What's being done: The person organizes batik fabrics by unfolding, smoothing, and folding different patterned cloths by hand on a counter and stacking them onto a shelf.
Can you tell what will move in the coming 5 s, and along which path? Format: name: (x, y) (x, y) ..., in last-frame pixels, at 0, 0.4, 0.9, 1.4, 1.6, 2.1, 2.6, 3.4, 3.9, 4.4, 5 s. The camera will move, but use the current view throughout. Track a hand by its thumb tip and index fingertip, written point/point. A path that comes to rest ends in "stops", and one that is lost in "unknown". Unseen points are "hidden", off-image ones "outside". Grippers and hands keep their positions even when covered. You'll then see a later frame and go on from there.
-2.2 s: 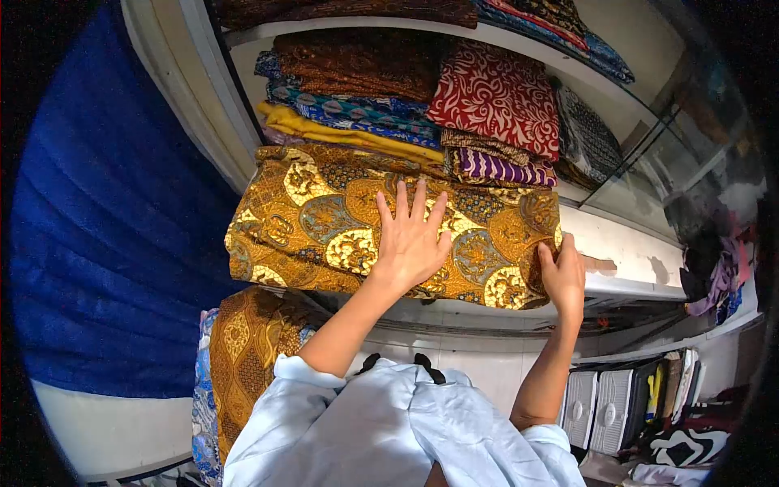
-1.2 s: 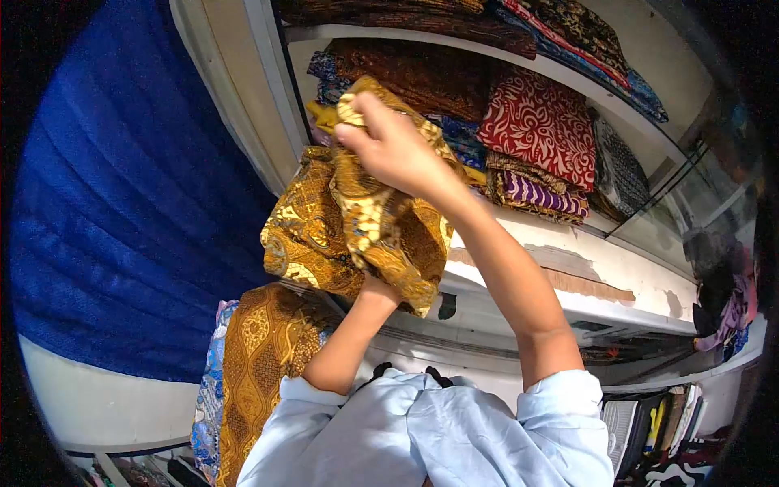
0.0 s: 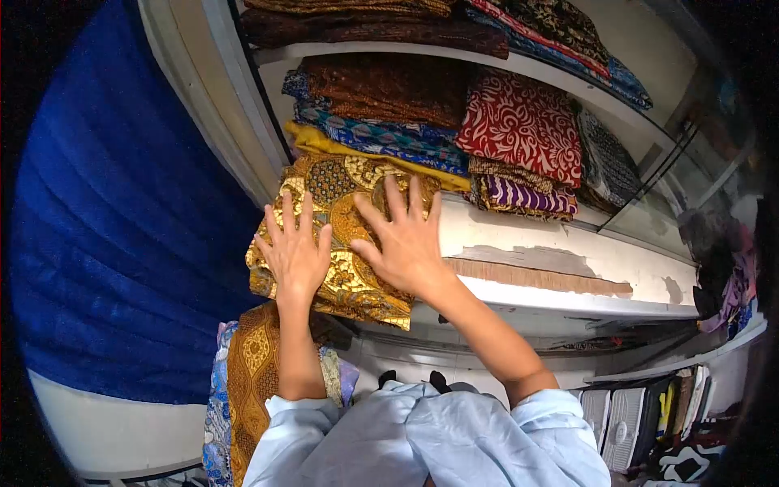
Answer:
brown batik cloth with cream scalloped medallions: (343, 237) (345, 238) (353, 236) (390, 234) (464, 187) (559, 140) (540, 142) (510, 142) (520, 136) (530, 136) (538, 141)
left hand: (323, 228)/(305, 197) (313, 221)/(286, 194) (302, 224)/(260, 227) (323, 226)/(290, 202) (384, 186)/(372, 127) (593, 102)/(614, 93) (560, 119)/(584, 114) (518, 96)/(505, 69) (521, 149)/(523, 116) (526, 191)/(527, 150) (390, 272)/(347, 240)
right hand: (358, 238)/(363, 194) (342, 249)/(348, 206) (411, 220)/(436, 195) (455, 273)/(471, 233) (520, 275)/(539, 249) (585, 193)/(580, 186) (562, 152)/(585, 141) (531, 89)/(544, 72) (531, 139)/(542, 111) (529, 182)/(539, 144) (455, 271)/(459, 210)

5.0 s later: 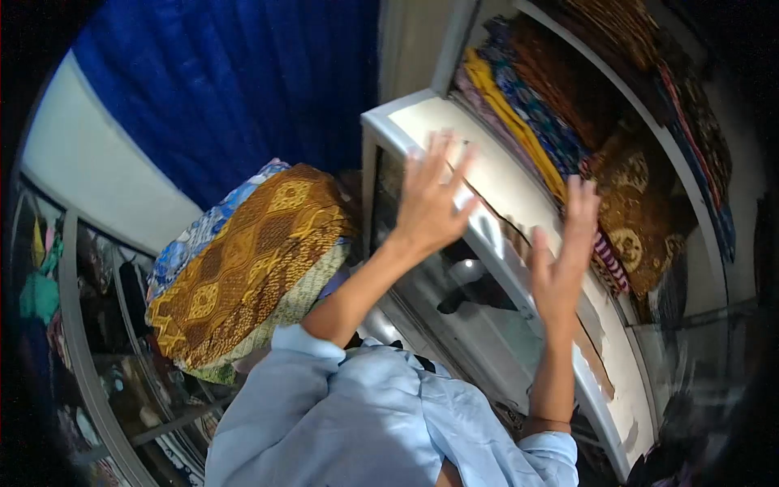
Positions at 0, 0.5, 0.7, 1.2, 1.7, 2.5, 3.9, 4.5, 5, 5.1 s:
left hand: (477, 198)/(470, 144) (244, 255)/(225, 246) (246, 263)/(227, 250) (240, 277)/(218, 264) (270, 224)/(252, 204) (279, 223)/(261, 201) (231, 215)/(246, 206) (232, 210)/(245, 207) (229, 266)/(212, 257) (220, 277)/(203, 272)
right hand: (537, 226)/(575, 181) (273, 238)/(269, 210) (247, 240)/(241, 215) (237, 266)/(228, 245) (289, 193)/(303, 178) (341, 198)/(344, 209) (272, 226)/(273, 210) (284, 162)/(284, 156) (302, 201)/(317, 184) (268, 218)/(269, 192)

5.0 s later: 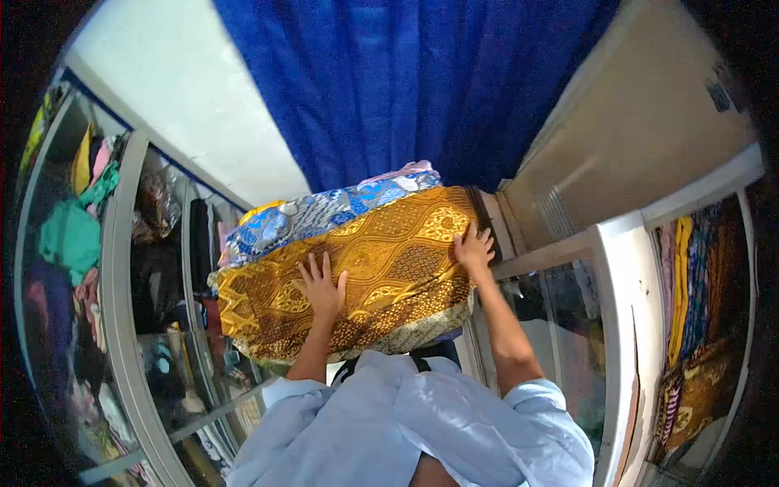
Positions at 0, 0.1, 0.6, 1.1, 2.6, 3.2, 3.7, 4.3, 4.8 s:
golden batik cloth with wavy diamond pattern: (355, 274) (351, 274) (348, 275) (348, 277) (412, 250) (395, 246) (396, 231) (415, 242) (413, 248)
left hand: (343, 272)/(323, 253) (325, 277)/(304, 262) (271, 301)/(244, 307) (279, 285)/(264, 277) (386, 264)/(370, 236) (350, 240)/(344, 229) (345, 216)/(360, 197) (399, 198)/(403, 188) (369, 253)/(333, 250)
right hand: (454, 235)/(474, 221) (415, 244)/(429, 217) (325, 303)/(314, 276) (304, 314)/(303, 271) (435, 232)/(443, 212) (433, 231)/(440, 210) (434, 231)/(433, 203) (362, 279)/(361, 272) (404, 289)/(405, 287)

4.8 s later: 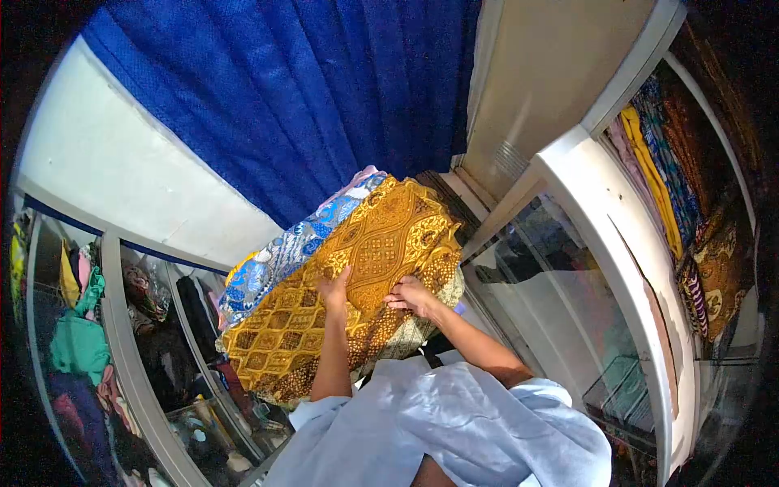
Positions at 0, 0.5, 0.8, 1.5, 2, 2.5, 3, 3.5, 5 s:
golden batik cloth with wavy diamond pattern: (389, 250) (394, 240) (396, 235) (656, 246) (638, 270) (639, 278) (636, 278) (632, 276) (664, 325)
left hand: (348, 269)/(315, 279) (340, 249)/(342, 244) (327, 238)/(359, 238) (621, 195)/(621, 152) (647, 262)/(656, 236) (649, 253)/(651, 224) (650, 256)/(652, 226) (655, 258)/(659, 230) (658, 302)/(665, 267)
right hand: (390, 289)/(390, 287) (356, 293)/(357, 239) (379, 268)/(365, 250) (709, 326)/(700, 314) (657, 280)/(666, 259) (664, 321)/(680, 313) (700, 311)/(719, 281) (705, 306)/(723, 292) (720, 388)/(737, 378)

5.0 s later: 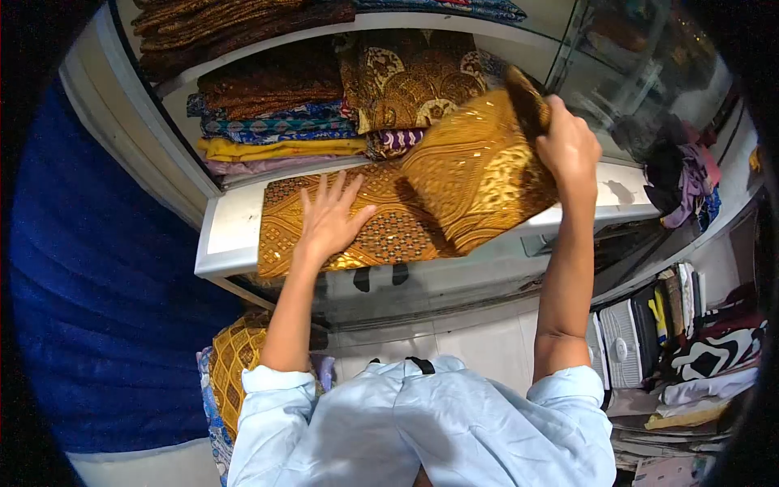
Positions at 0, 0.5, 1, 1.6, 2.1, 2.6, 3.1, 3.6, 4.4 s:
golden batik cloth with wavy diamond pattern: (408, 207) (404, 208) (417, 210) (417, 210) (417, 210) (417, 210) (406, 210) (405, 209) (331, 221)
left hand: (375, 207)/(355, 177) (459, 203)/(453, 171) (466, 207)/(457, 176) (465, 208)/(457, 177) unknown
right hand: (547, 137)/(551, 102) (461, 189)/(464, 159) (507, 174)/(515, 152) (474, 205)/(478, 175) (486, 197)/(492, 169) (512, 184)/(522, 165) (535, 187)/(557, 180) (541, 147)/(541, 137) (273, 192)/(281, 177)

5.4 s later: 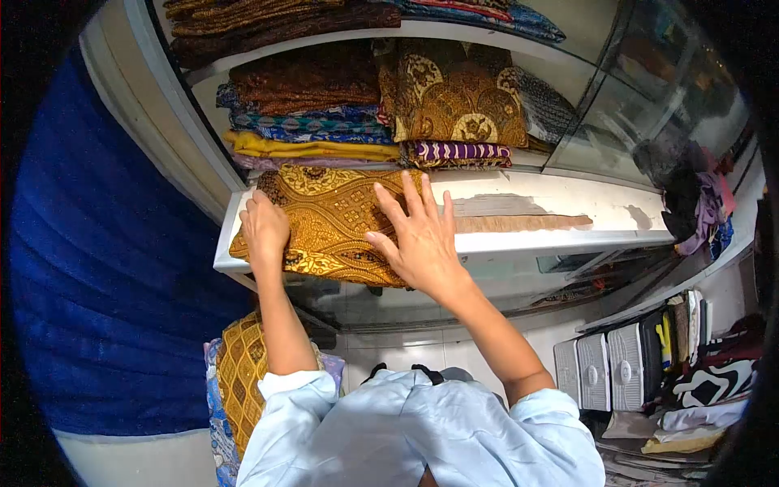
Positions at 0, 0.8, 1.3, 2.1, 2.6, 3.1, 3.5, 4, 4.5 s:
golden batik cloth with wavy diamond pattern: (335, 225) (333, 219) (337, 223) (346, 193) (430, 114) outside outside outside outside
left hand: (273, 205)/(262, 200) (253, 195)/(243, 188) (276, 205)/(241, 206) (260, 184)/(247, 167) (313, 101)/(339, 85) outside outside outside outside
right hand: (369, 236)/(381, 188) (343, 228)/(355, 180) (370, 218)/(400, 186) (438, 184)/(457, 160) (550, 110)/(557, 83) outside outside outside outside

